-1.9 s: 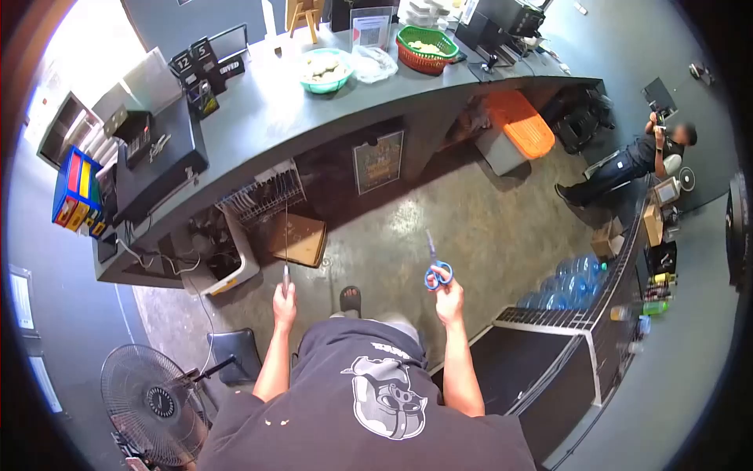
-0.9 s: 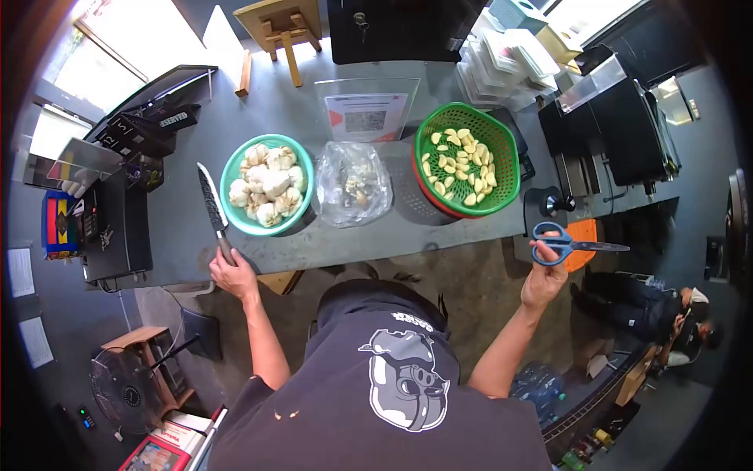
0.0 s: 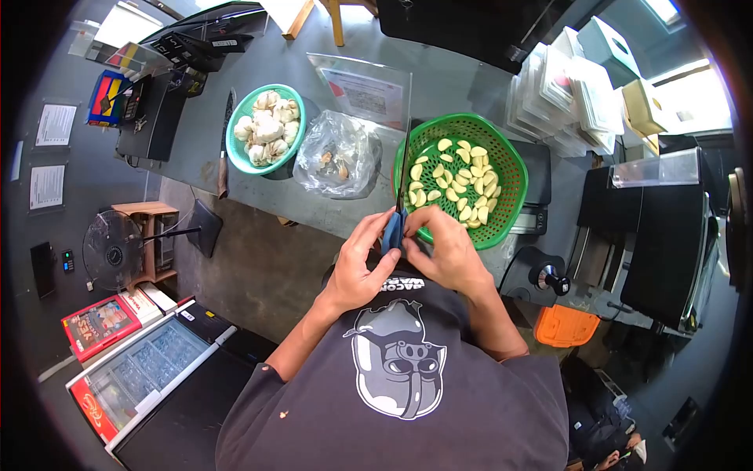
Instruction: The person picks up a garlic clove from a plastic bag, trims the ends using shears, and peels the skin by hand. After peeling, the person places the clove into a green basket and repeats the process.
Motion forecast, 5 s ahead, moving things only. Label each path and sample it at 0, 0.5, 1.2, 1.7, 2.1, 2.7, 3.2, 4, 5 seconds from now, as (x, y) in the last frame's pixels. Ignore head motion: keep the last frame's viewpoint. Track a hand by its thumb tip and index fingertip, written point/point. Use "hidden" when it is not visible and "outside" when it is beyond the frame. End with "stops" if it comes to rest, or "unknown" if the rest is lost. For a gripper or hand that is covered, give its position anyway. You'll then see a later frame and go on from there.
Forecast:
blue-handled shears: (399, 207) (502, 202) (449, 182) (416, 197) (341, 201) (341, 195) (340, 193) (346, 198) (397, 213)
garlic clove: hidden hidden hidden (326, 159) (321, 161) (326, 171) (324, 173) (328, 181) (328, 169)
left hand: (401, 256)/(392, 208) (344, 166)/(341, 151) (347, 172)/(343, 155) (331, 165)/(329, 152) (321, 167)/(321, 157) (325, 176)/(323, 169) (323, 180)/(319, 175) (328, 183)/(327, 179) (324, 176)/(329, 163)
right hand: (408, 245)/(412, 227) (462, 214)/(489, 188) (415, 217)/(435, 178) (370, 229)/(394, 193) (321, 235)/(345, 197) (323, 217)/(344, 195) (321, 215)/(342, 195) (334, 217)/(346, 198) (388, 226)/(405, 210)

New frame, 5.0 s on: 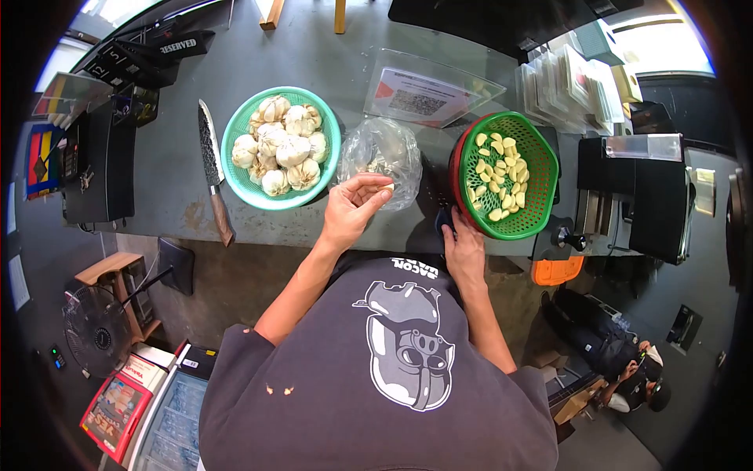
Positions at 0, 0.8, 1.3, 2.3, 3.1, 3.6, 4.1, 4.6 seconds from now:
blue-handled shears: (444, 213) hidden hidden (457, 193) stops
garlic clove: (388, 187) (394, 185) (387, 177) (399, 210) (356, 219) (367, 226) (394, 215) (389, 206)
left hand: (387, 196)/(388, 180) (388, 191)/(392, 177) (381, 183)/(382, 171) (394, 216)/(389, 208) (353, 228)/(350, 217) (368, 233)/(361, 223) (396, 222)/(392, 207) (389, 213)/(385, 198)
right hand: (444, 229)/(455, 210) (398, 187)/(398, 182) (390, 177)/(392, 173) (399, 210)/(401, 206) (387, 216)/(384, 200) (380, 228)/(375, 222) (401, 216)/(398, 210) (399, 204)/(396, 200)

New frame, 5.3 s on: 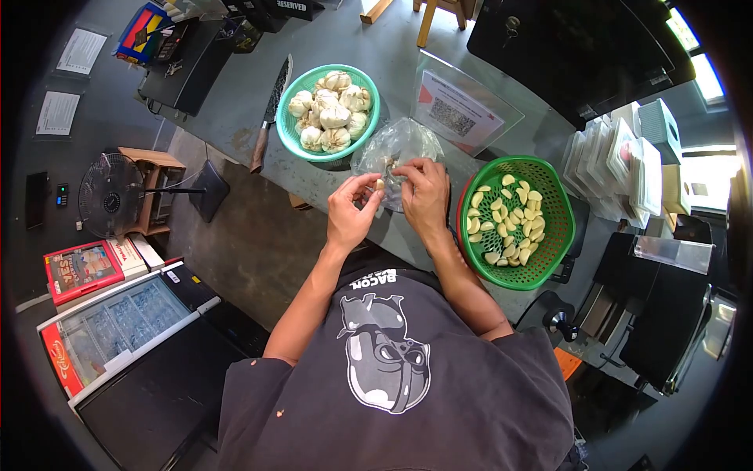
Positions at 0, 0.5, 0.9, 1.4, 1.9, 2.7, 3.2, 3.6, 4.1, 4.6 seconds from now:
garlic clove: (380, 185) (379, 184) (387, 182) (387, 182) (384, 184) (381, 182) (384, 181) (388, 181) (394, 177) hidden
left hand: (380, 194)/(379, 177) (378, 194)/(376, 177) (384, 188)/(384, 177) (382, 188)/(380, 182) (382, 189)/(382, 176) (382, 188)/(382, 176) (381, 186)/(386, 172) (385, 185)/(383, 170) (389, 180)/(388, 173) (381, 160)/(388, 147)
right hand: (402, 180)/(399, 172) (391, 189)/(391, 181) (393, 184)/(392, 181) (394, 187)/(393, 178) (391, 191)/(392, 186) (400, 187)/(403, 183) (398, 181)/(397, 173) (392, 187)/(392, 178) (395, 184)/(398, 176) (387, 191)/(391, 183)

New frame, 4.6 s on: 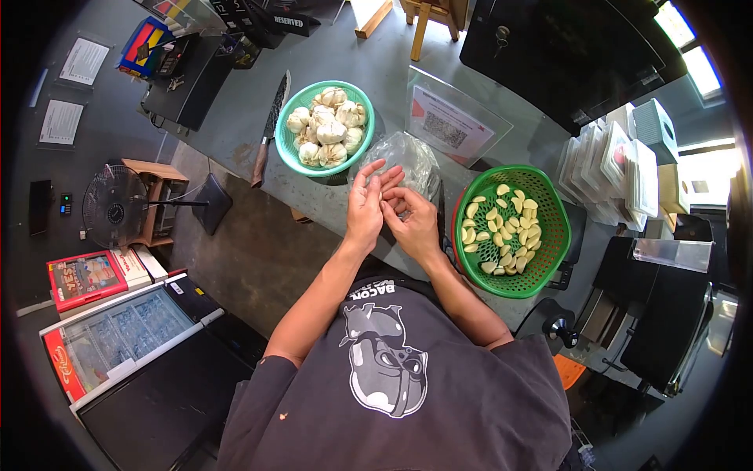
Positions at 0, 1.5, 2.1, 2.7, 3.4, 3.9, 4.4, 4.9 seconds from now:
garlic clove: hidden (381, 197) (387, 196) (389, 193) (396, 196) (396, 194) (390, 196) (372, 184)
left hand: (376, 174)/(383, 161) (383, 200)/(377, 189) (386, 202)/(386, 191) (386, 198)/(385, 188) (389, 199)/(390, 190) (389, 203)/(391, 190) (387, 199)/(388, 190) (370, 188)/(366, 178)
right hand: (382, 204)/(386, 196) (393, 197)/(390, 194) (391, 201)/(392, 199) (393, 196)/(393, 189) (397, 194)/(395, 191) (395, 198)/(396, 195) (395, 199)/(396, 201) (401, 191)/(402, 188)

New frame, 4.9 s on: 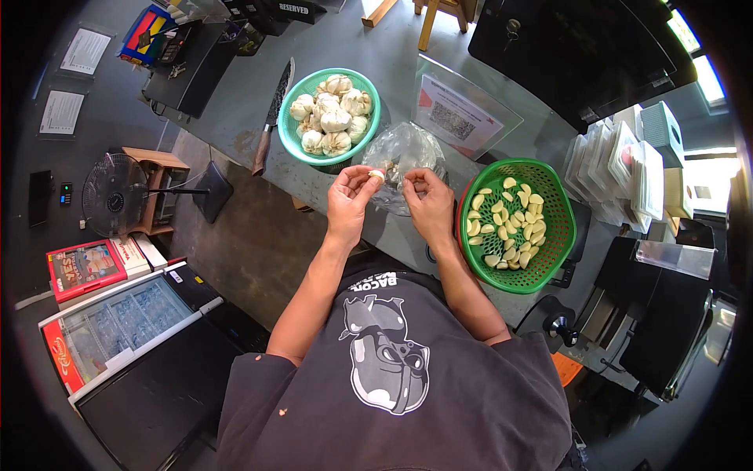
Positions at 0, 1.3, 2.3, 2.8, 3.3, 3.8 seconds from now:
garlic clove: (376, 174) (389, 181) stops
left hand: (375, 178)/(371, 168) (392, 188)/(388, 180) (391, 190)/(390, 177) (389, 187)/(386, 173) (391, 191)/(394, 183) (387, 190)/(389, 180)

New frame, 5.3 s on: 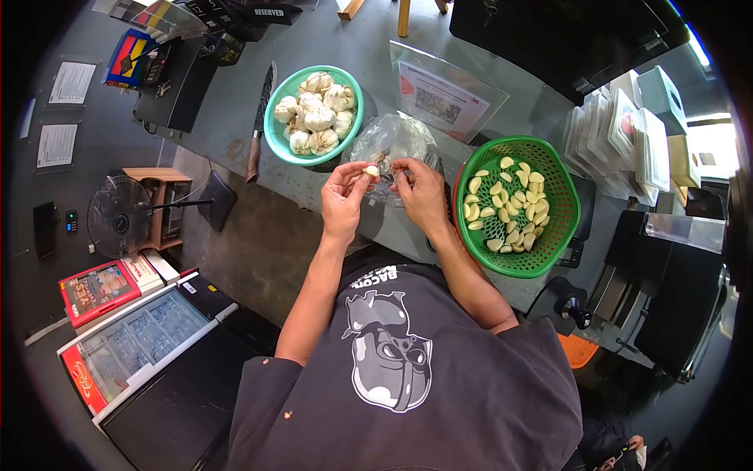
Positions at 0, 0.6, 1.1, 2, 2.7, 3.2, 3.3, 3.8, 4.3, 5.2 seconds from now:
blue-handled shears: hidden hidden hidden (443, 189) (447, 217) (441, 228) (428, 233) (423, 228) (396, 201) (396, 204)
left hand: (367, 174)/(366, 164) (371, 176)/(372, 165) (380, 182)/(380, 172) (373, 178)/(370, 167) (367, 171)/(368, 159) (365, 179)/(367, 167) (366, 179)/(368, 166) (370, 178)/(367, 166) (378, 174)/(377, 163) (380, 178)/(378, 166)
right hand: (398, 172)/(395, 165) (386, 175)/(385, 166) (387, 177)/(386, 171) (396, 198)/(398, 191) (435, 243)/(443, 225) (435, 253)/(453, 235) (424, 256)/(439, 235) (402, 259)/(425, 225) (381, 229)/(395, 199) (381, 228)/(394, 202)

